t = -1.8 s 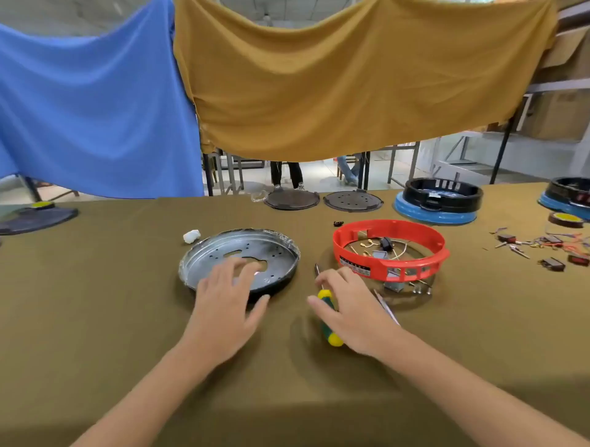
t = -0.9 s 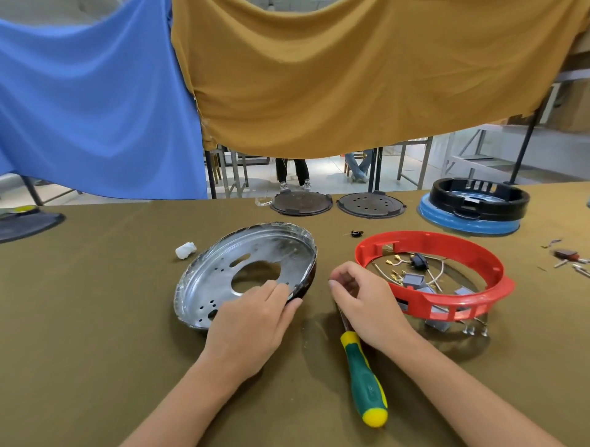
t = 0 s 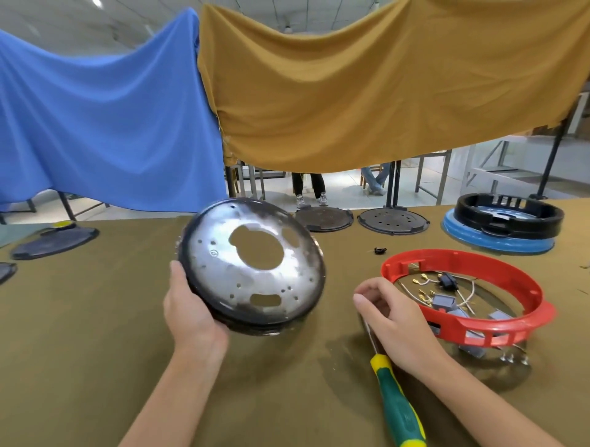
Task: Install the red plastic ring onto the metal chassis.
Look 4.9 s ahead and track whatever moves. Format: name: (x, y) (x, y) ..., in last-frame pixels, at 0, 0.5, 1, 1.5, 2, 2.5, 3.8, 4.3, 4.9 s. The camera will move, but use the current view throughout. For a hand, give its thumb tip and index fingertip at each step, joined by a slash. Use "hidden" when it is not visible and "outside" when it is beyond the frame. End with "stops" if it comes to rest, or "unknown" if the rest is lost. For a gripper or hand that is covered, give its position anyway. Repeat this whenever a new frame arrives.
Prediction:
round metal chassis: (251, 265) (297, 276) (312, 276) (311, 276) (310, 280) (312, 285) (312, 299) (314, 299) (283, 290)
left hand: (180, 258)/(201, 252) (243, 260)/(257, 260) (262, 267)/(261, 262) (258, 266)/(257, 262) (241, 270)/(262, 271) (244, 270)/(260, 275) (247, 280)/(263, 283) (246, 279)/(264, 282) (221, 281)/(238, 279)
right hand: (356, 296)/(355, 295) (357, 286)/(357, 274) (370, 278)/(372, 282) (369, 278)/(369, 277) (371, 279)/(367, 280) (369, 280)/(369, 287) (366, 287)/(354, 286) (365, 286)/(353, 283) (376, 274)/(366, 277)

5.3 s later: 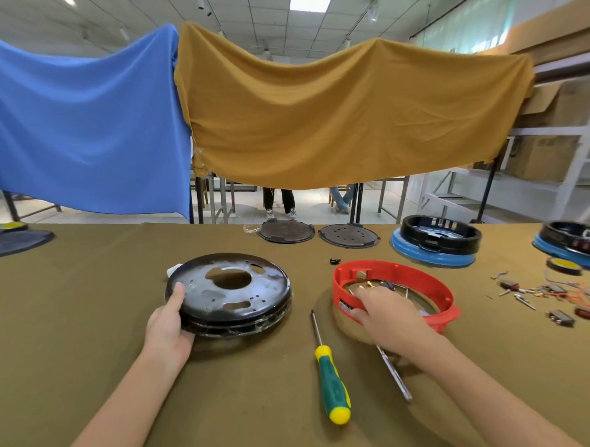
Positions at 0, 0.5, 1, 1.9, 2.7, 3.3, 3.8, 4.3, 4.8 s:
round metal chassis: (229, 293) (238, 295) (242, 294) (241, 289) stops
red plastic ring: (395, 297) (310, 230) (249, 253) (265, 242) (253, 254) (253, 269) (257, 273) (251, 273) (253, 279)
left hand: (186, 284)/(197, 287) (202, 286)/(209, 291) (216, 287)/(213, 287) (208, 276)/(225, 281) (201, 267)/(212, 272) (201, 275)/(203, 279) (204, 275)/(209, 273) (195, 277)/(205, 279) (200, 276)/(208, 283)
right hand: (347, 302)/(357, 303) (312, 261)/(315, 256) (293, 293)/(285, 289) (307, 260)/(295, 258) (306, 267)/(292, 274) (290, 278)/(310, 255) (299, 273)/(311, 256) (297, 272)/(306, 252) (296, 272)/(294, 264)

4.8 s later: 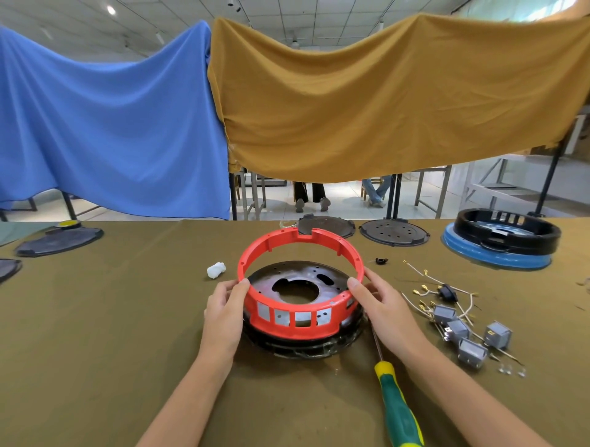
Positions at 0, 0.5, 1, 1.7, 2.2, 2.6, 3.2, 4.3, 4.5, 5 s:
round metal chassis: (301, 302) (301, 302) (301, 302) (301, 302) (301, 302) (301, 302) (301, 302) (290, 273) (264, 242) (312, 268)
red plastic ring: (301, 283) (300, 284) (301, 286) (301, 276) (302, 275) (299, 278) (297, 285) (288, 273) (284, 257) (308, 308)
left hand: (242, 278)/(250, 285) (243, 281)/(251, 287) (245, 281)/(249, 293) (245, 282)/(246, 267) (246, 282)/(244, 258) (244, 280)/(241, 261) (241, 284)/(246, 269) (249, 292)/(248, 274) (235, 275)/(216, 247) (287, 313)/(304, 290)
right hand: (348, 276)/(347, 268) (347, 278)/(343, 274) (350, 277)/(346, 274) (353, 276)/(358, 253) (351, 279)/(356, 255) (349, 279)/(359, 252) (345, 282)/(351, 264) (353, 285)/(355, 247) (341, 291)/(346, 249) (380, 262)/(354, 273)

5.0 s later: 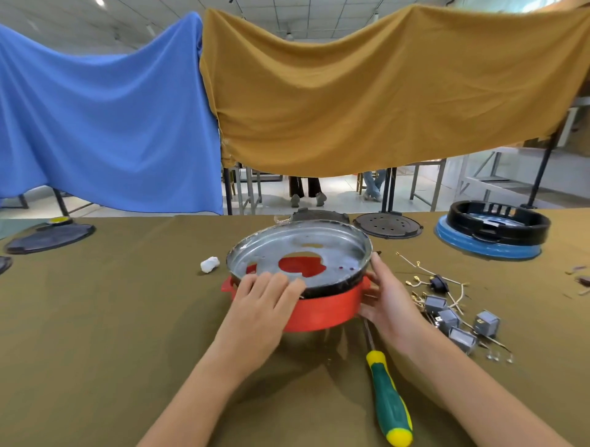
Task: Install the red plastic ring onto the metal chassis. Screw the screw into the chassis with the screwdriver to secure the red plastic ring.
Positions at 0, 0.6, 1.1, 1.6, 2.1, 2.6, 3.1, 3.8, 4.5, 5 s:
round metal chassis: (300, 258) (306, 274) (299, 261) (323, 271) (305, 287) (310, 289) (312, 289) (298, 267) (301, 245) (309, 245)
red plastic ring: (300, 300) (301, 317) stops
small silver screw: hidden hidden hidden hidden hidden hidden hidden (345, 255) (338, 303) (341, 305)
left hand: (279, 305)/(296, 282) (261, 285)/(244, 262) (244, 287)/(236, 242) (284, 302)/(276, 283) (305, 335)/(274, 327) (329, 337)/(308, 326) (325, 338)/(307, 331) (313, 317)/(309, 317) (291, 311)/(302, 318) (283, 310)/(309, 317)
right hand: (371, 253)/(346, 265) (366, 274)/(357, 247) (369, 267)/(358, 246) (400, 247)/(380, 255) (364, 264)/(354, 261) (487, 346)/(491, 342) (481, 344)/(483, 350) (345, 259)/(345, 254) (341, 298)/(333, 302) (340, 302)/(339, 303)

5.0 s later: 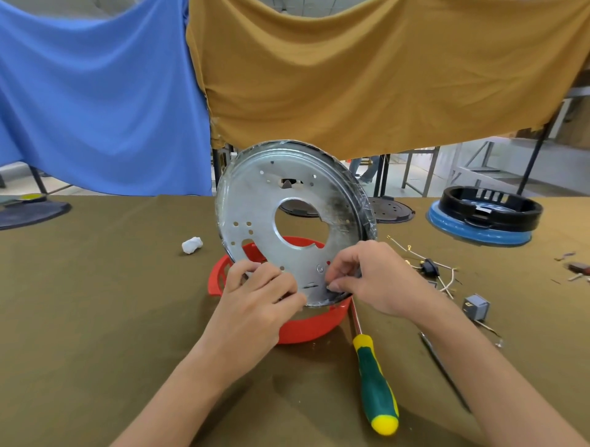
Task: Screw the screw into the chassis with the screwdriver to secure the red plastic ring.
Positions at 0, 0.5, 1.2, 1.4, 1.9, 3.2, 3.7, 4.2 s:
round metal chassis: (296, 223) (300, 223) (284, 231) (285, 238) (292, 257) (292, 266) (285, 269) (290, 267)
left hand: (266, 291)/(294, 299) (273, 287)/(298, 298) (290, 278)/(285, 281) (290, 276)/(283, 273) (294, 279)/(291, 270) (299, 302)/(286, 305) (308, 319)/(284, 316) (308, 322)/(282, 318)
right hand: (328, 284)/(326, 285) (332, 281)/(329, 278) (329, 291)/(318, 273) (330, 284)/(325, 274) (336, 287)/(338, 294) (339, 305)/(328, 300) (336, 308)/(322, 297) (334, 309)/(323, 300)

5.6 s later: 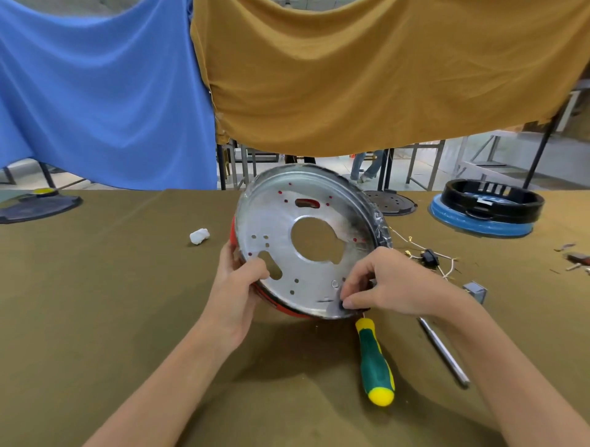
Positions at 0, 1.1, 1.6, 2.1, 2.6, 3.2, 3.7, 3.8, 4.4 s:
round metal chassis: (313, 241) (321, 230) (324, 228) (323, 227) (318, 225) (317, 226) (312, 223) (310, 223) (300, 224)
red plastic ring: (293, 251) (302, 224) (302, 218) (306, 219) (303, 222) (301, 221) (299, 221) (298, 221) (291, 225)
left hand: (268, 278)/(263, 237) (281, 290)/(269, 237) (290, 282)/(274, 251) (278, 280)/(279, 250) (274, 281)/(275, 249) (270, 282)/(275, 250) (270, 280)/(273, 250) (268, 278)/(271, 251) (261, 277)/(271, 259)
right hand: (340, 302)/(341, 302) (335, 295)/(337, 294) (326, 294)/(327, 293) (327, 289)/(322, 292) (321, 292)/(327, 289) (318, 294)/(321, 294) (319, 287)/(319, 290) (318, 287)/(317, 292) (328, 278)/(310, 276)

